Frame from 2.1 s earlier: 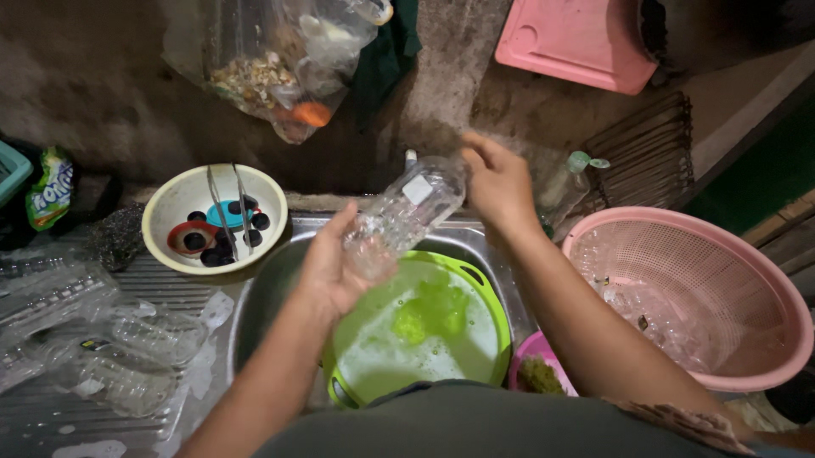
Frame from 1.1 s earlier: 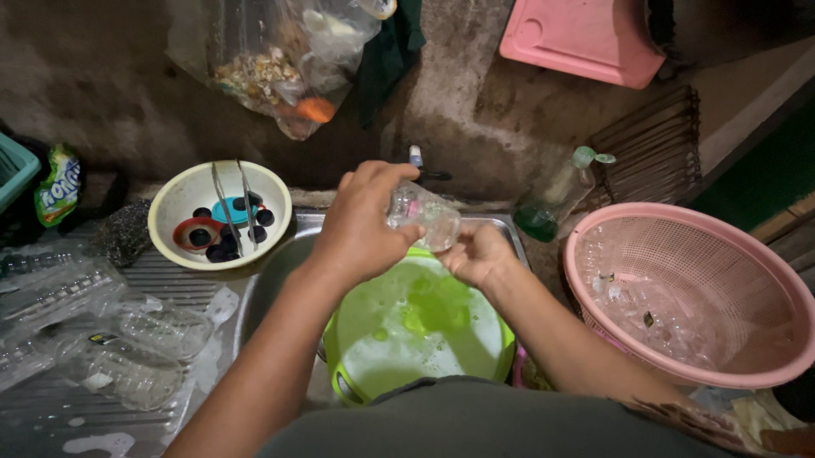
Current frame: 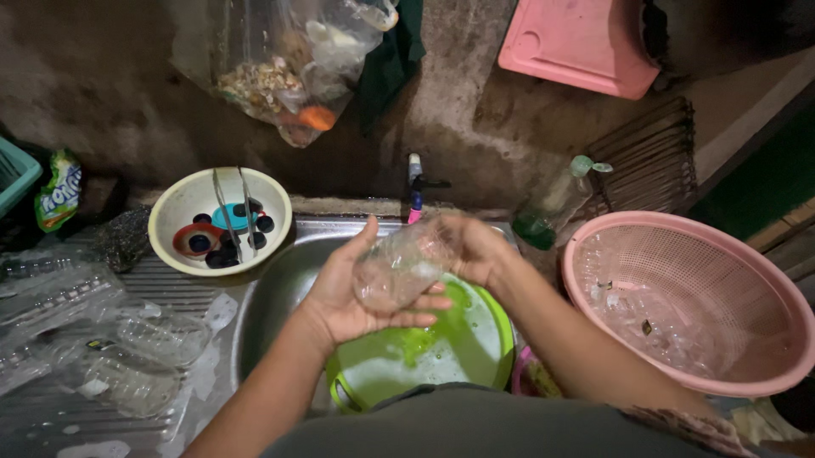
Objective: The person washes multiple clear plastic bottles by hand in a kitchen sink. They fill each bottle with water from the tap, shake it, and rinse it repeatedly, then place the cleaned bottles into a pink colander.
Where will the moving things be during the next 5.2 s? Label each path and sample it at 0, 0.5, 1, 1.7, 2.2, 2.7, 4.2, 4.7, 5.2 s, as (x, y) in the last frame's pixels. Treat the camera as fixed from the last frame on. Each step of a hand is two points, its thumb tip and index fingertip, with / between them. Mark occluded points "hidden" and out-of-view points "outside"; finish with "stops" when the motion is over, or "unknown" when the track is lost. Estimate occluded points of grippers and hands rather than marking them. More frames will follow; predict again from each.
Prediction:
clear plastic bottle: (405, 267) (404, 259) (408, 239) (418, 223) (400, 227) (430, 210) (403, 192) (388, 233) (406, 205)
left hand: (371, 216)/(436, 247) (361, 253)/(390, 264) (359, 224)/(378, 233) (372, 199)/(354, 199) (333, 215)/(354, 223) (446, 187)/(411, 141) (381, 179)/(347, 151) (332, 246)/(373, 257) (406, 190)/(352, 146)
right hand: (437, 219)/(419, 224) (444, 180)/(451, 165) (467, 177)/(462, 171) (481, 189)/(473, 192) (459, 173)/(470, 154) (448, 240)/(426, 233) (473, 203)/(456, 207) (439, 171)/(446, 148) (447, 232)/(433, 236)

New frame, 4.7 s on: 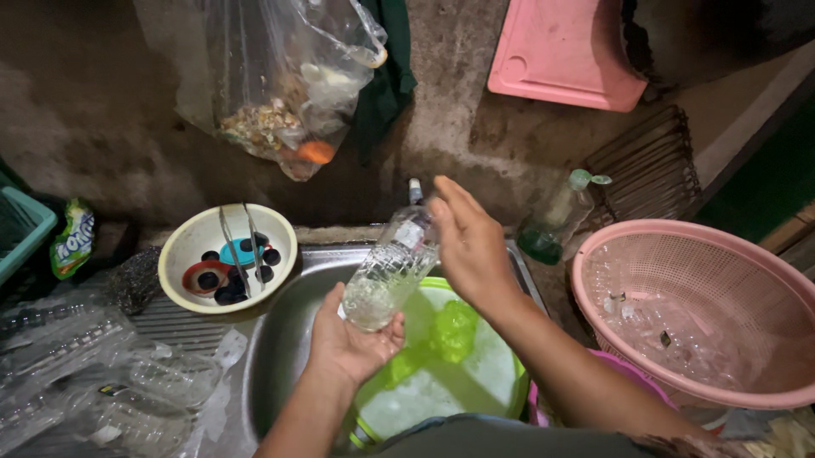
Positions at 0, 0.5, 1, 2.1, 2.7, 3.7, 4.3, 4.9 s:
clear plastic bottle: (392, 267) (409, 238) (416, 253) (436, 272) (421, 284) (402, 285) (408, 263) (401, 281)
left hand: (339, 283)/(381, 290) (405, 227)/(351, 188) (343, 260)/(380, 279) (395, 256)/(373, 254) (350, 280)/(386, 287) (359, 306)/(401, 310) (411, 254)/(361, 205) (344, 294)/(383, 292)
right hand: (437, 206)/(443, 182) (454, 258)/(440, 264) (497, 194)/(490, 182) (504, 243)/(487, 252) (493, 220)/(492, 200) (439, 227)/(436, 191) (453, 286)/(434, 283) (451, 219)/(453, 193)

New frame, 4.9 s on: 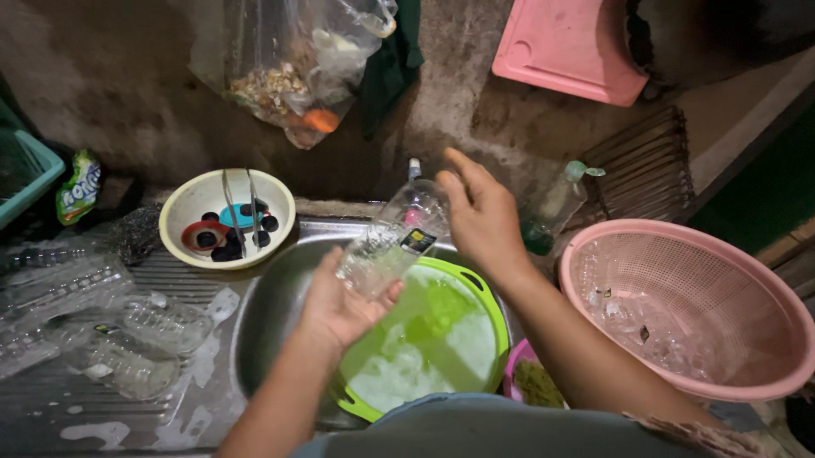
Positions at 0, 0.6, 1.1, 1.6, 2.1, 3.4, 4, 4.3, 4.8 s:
clear plastic bottle: (395, 239) (404, 220) (399, 222) (400, 239) (405, 222) (415, 282) (398, 272) (406, 264) (411, 265)
left hand: (339, 248)/(376, 252) (395, 217)/(359, 172) (349, 204)/(329, 188) (347, 258)/(393, 268) (423, 226)/(383, 156) (408, 278)/(415, 276) (409, 265)/(408, 274) (417, 274)/(416, 268) (420, 260)/(407, 254)
right hand: (447, 180)/(451, 158) (469, 222)/(451, 224) (469, 209)/(456, 202) (438, 178)/(442, 151) (436, 255)/(427, 253) (430, 210)/(435, 225) (434, 191)/(440, 170) (441, 197)/(437, 186) (438, 201)/(433, 195)

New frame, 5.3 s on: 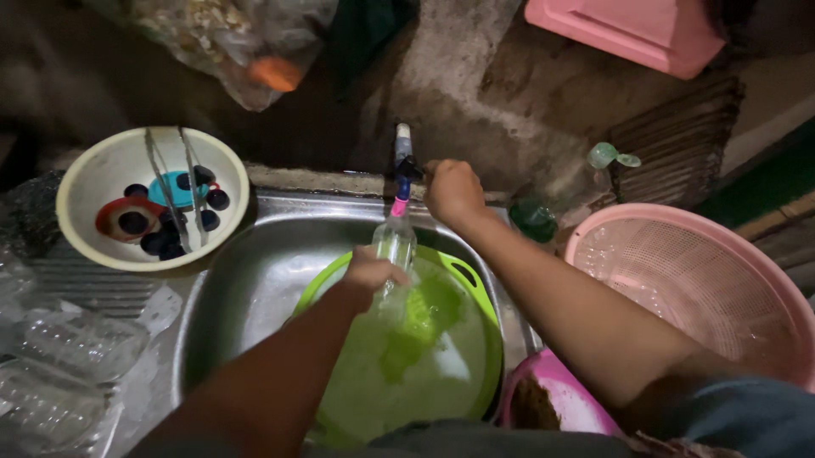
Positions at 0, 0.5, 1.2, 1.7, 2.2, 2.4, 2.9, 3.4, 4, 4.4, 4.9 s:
clear plastic bottle: (393, 261) (387, 259) (412, 272) (430, 243) (453, 244) (472, 249) (598, 276) outside outside (750, 359) (704, 352)
black tap handle: (413, 169) (415, 167) (422, 155) stops
left hand: (404, 279)/(401, 269) (393, 292)/(372, 253) (403, 240)/(416, 258) (383, 202)/(421, 219) (466, 258)/(416, 159) (486, 258)/(433, 161) (589, 287)/(559, 188) (789, 336)/(757, 232) outside/(812, 308) (746, 382)/(722, 316) (674, 352)/(670, 309)
right hand: (430, 179)/(426, 168) (428, 177)/(425, 167) (429, 171)/(437, 155) (423, 296)/(429, 183) (444, 245)/(464, 155) (461, 244)/(487, 152) (572, 268)/(607, 180) (798, 319)/outside (797, 363)/outside (733, 375)/(762, 351) (707, 369)/(711, 332)

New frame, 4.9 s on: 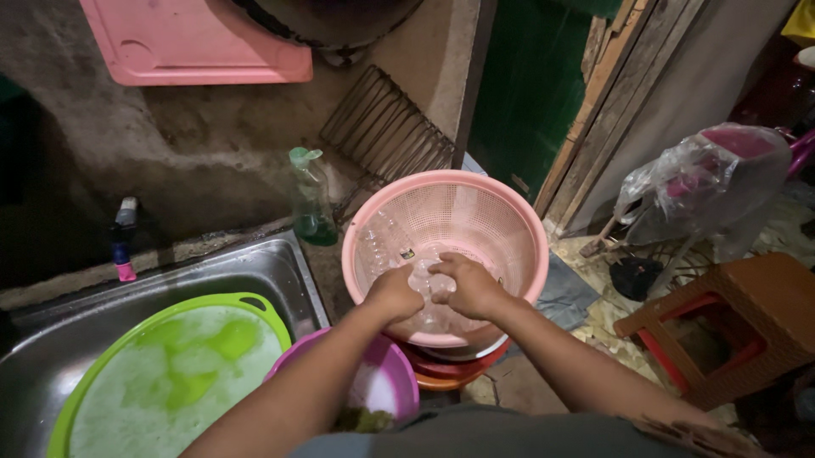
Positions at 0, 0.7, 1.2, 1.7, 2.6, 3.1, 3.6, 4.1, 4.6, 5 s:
clear plastic bottle: (430, 288) (411, 285) (414, 299) hidden hidden hidden hidden hidden hidden hidden
left hand: (415, 299)/(410, 264) (398, 271)/(396, 253) (386, 244)/(367, 207) (258, 286)/(222, 248) outside outside outside outside outside outside
right hand: (434, 301)/(428, 270) (415, 290)/(402, 262) (398, 242)/(399, 203) (268, 289)/(259, 241) outside outside outside outside outside outside

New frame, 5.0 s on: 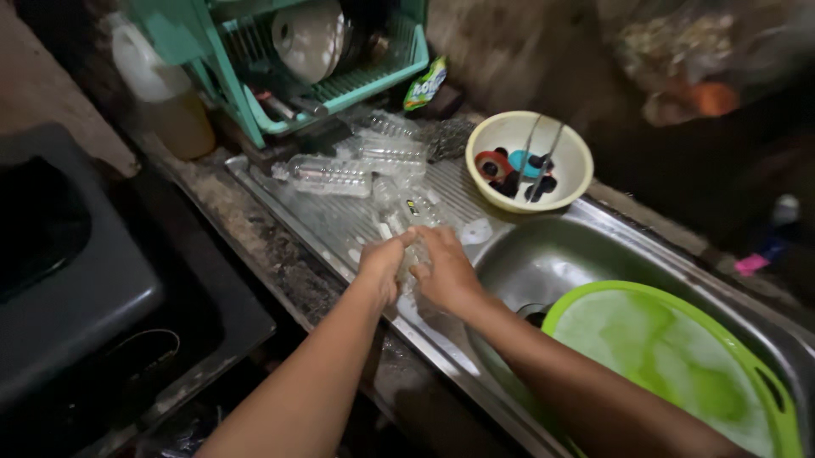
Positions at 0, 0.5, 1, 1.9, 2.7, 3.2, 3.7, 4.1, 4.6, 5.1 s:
clear plastic bottle: (407, 239) (539, 191) (671, 235) (634, 324) (621, 298) (628, 297) (648, 354) (655, 336) (650, 342) (667, 328)
left hand: (411, 230)/(405, 241) (600, 212)/(564, 205) (784, 300)/(749, 270) (722, 353)/(689, 327) (710, 304)/(673, 303) (716, 292)/(708, 308) (740, 349)/(711, 355) (755, 372)/(722, 340) (763, 352)/(741, 346) (727, 338)/(691, 322)
right hand: (414, 269)/(417, 228) (573, 269)/(616, 212) (771, 329)/(809, 290) outside outside outside (777, 334)/(762, 333) (743, 314)/(740, 318) (744, 317)/(730, 316) (782, 310)/(793, 314)

